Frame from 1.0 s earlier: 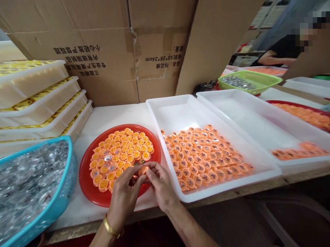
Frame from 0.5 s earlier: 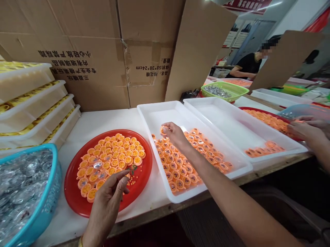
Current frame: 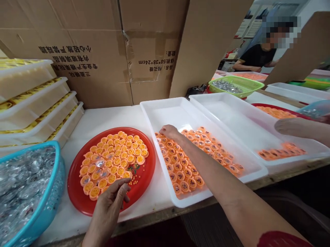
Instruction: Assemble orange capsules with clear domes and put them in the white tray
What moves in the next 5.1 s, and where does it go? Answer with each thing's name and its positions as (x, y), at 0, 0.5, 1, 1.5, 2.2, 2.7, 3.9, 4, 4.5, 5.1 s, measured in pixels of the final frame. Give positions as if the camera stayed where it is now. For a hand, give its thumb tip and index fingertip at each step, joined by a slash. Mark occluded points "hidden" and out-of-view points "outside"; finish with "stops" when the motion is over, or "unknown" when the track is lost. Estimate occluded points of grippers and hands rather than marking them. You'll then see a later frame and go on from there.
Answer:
orange capsule: hidden (123, 177) (126, 176) (130, 179) (135, 177) (136, 175) (133, 174) stops
clear plastic dome: hidden hidden hidden hidden hidden hidden hidden hidden (118, 161) (125, 176)
left hand: (129, 182)/(130, 179) (102, 181)/(107, 175) (107, 188)/(113, 184) (121, 182)/(131, 172) (131, 177)/(133, 180) (129, 174)/(132, 174) (108, 159)/(109, 158) (111, 157)/(112, 158) (114, 159)/(117, 162) (123, 170)/(126, 173)
right hand: (160, 132)/(162, 133) (143, 142)/(141, 139) (126, 178)/(129, 172) (129, 180)/(133, 178) (134, 177)/(134, 173) (134, 175)/(135, 168) (130, 178)/(134, 165) stops

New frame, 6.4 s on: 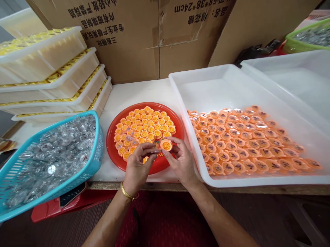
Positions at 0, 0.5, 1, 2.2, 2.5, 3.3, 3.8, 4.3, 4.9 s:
orange capsule: (166, 145) (166, 146) (163, 146) (210, 100) (202, 108) (199, 110) stops
clear plastic dome: (154, 150) (165, 145) (163, 145) (212, 98) hidden hidden hidden hidden hidden
orange capsule: hidden hidden hidden hidden hidden (142, 160) (142, 160) (148, 162) (157, 159)
left hand: (157, 155)/(155, 145) (164, 145)/(165, 142) (164, 144)/(162, 138) (163, 147)/(164, 145) (161, 153)/(162, 153) (134, 153)/(138, 153) (137, 164)/(140, 165) (137, 157)/(140, 158) (158, 153)/(159, 154)
right hand: (163, 150)/(167, 139) (160, 150)/(164, 139) (162, 152)/(162, 139) (214, 99)/(211, 93) (201, 104)/(202, 105) (154, 154)/(151, 149) (149, 162)/(150, 159) (155, 163)/(156, 166) (159, 157)/(159, 154)

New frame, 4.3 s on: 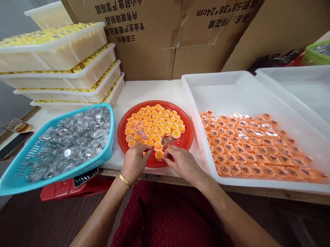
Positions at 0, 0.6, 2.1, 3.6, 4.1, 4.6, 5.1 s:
orange capsule: (159, 155) (170, 152) (177, 143) (176, 144) (178, 144) (237, 102) hidden
clear plastic dome: hidden hidden (172, 141) (175, 143) (177, 144) (236, 101) hidden
left hand: (149, 149)/(152, 151) (171, 147)/(171, 148) (173, 144)/(170, 137) (176, 143)/(175, 142) (180, 144)/(172, 152) (173, 139)/(172, 142) (168, 140)/(168, 143)
right hand: (166, 157)/(166, 159) (173, 151)/(172, 148) (180, 143)/(178, 141) (175, 147)/(172, 141) (179, 144)/(179, 141) (236, 102)/(232, 100) (218, 112)/(217, 112)

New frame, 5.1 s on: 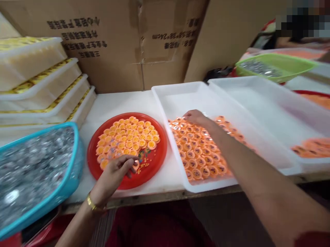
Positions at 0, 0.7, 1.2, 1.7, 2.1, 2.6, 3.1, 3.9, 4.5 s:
orange capsule: hidden (132, 165) (131, 166) (135, 161) (137, 159) (143, 161) stops
clear plastic dome: hidden hidden hidden hidden (123, 151) (134, 160) (132, 163) (130, 164) (137, 157)
left hand: (136, 158)/(138, 160) (110, 156)/(113, 154) (117, 155)/(117, 158) (121, 153)/(120, 150) (124, 151)/(126, 149) (136, 162)/(136, 155) (131, 167)/(132, 158) (128, 169)/(130, 166) (134, 160)/(135, 157)
right hand: (184, 119)/(184, 119) (139, 166)/(138, 163) (136, 165)/(136, 165) (141, 162)/(140, 163) (143, 161)/(141, 161) (148, 164)/(148, 163) (151, 162)/(151, 161) (149, 163)/(149, 162) (149, 162)/(148, 161)

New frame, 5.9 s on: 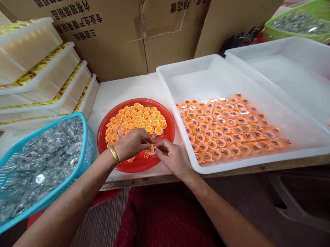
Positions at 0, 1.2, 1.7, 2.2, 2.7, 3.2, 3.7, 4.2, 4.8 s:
orange capsule: (152, 150) (157, 144) (181, 95) hidden hidden hidden hidden hidden hidden
clear plastic dome: (152, 148) (157, 143) (181, 94) hidden hidden hidden hidden hidden hidden
orange capsule: hidden hidden hidden (157, 128) (154, 132) (152, 138) (150, 142) (146, 144) (145, 144)
left hand: (149, 144)/(152, 145) (158, 148)/(157, 149) (152, 151)/(154, 148) (132, 143)/(135, 141) (112, 138)/(117, 134) (144, 151)/(148, 151) (145, 143)/(146, 144) (121, 137)/(121, 136) (120, 133)/(121, 137)
right hand: (155, 149)/(154, 147) (163, 136)/(163, 132) (177, 92)/(179, 92) (176, 97)/(174, 93) (156, 138)/(155, 132) (159, 139)/(156, 135) (157, 143)/(156, 145) (153, 146)/(152, 146) (149, 147)/(151, 149)

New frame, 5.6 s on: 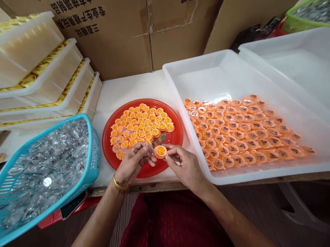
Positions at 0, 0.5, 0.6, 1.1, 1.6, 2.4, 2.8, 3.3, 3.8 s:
orange capsule: (160, 151) (160, 152) (160, 151) (156, 156) (156, 153) (157, 149) (168, 148) (217, 94) hidden
clear plastic dome: (148, 146) (150, 153) (150, 153) (156, 154) (156, 153) (157, 148) (168, 147) (217, 93) hidden
left hand: (150, 147)/(151, 149) (152, 154)/(150, 154) (151, 155)/(151, 155) (157, 152)/(160, 147) (156, 152)/(160, 149) (161, 151)/(158, 152) (170, 149)/(168, 149) (159, 151)/(161, 151) (154, 150)/(157, 149)
right hand: (166, 155)/(167, 157) (166, 155)/(166, 156) (166, 155)/(165, 156) (163, 159)/(161, 159) (160, 156)/(161, 155) (161, 151)/(163, 145) (174, 143)/(173, 136) (214, 91)/(216, 92) (219, 99)/(215, 100)

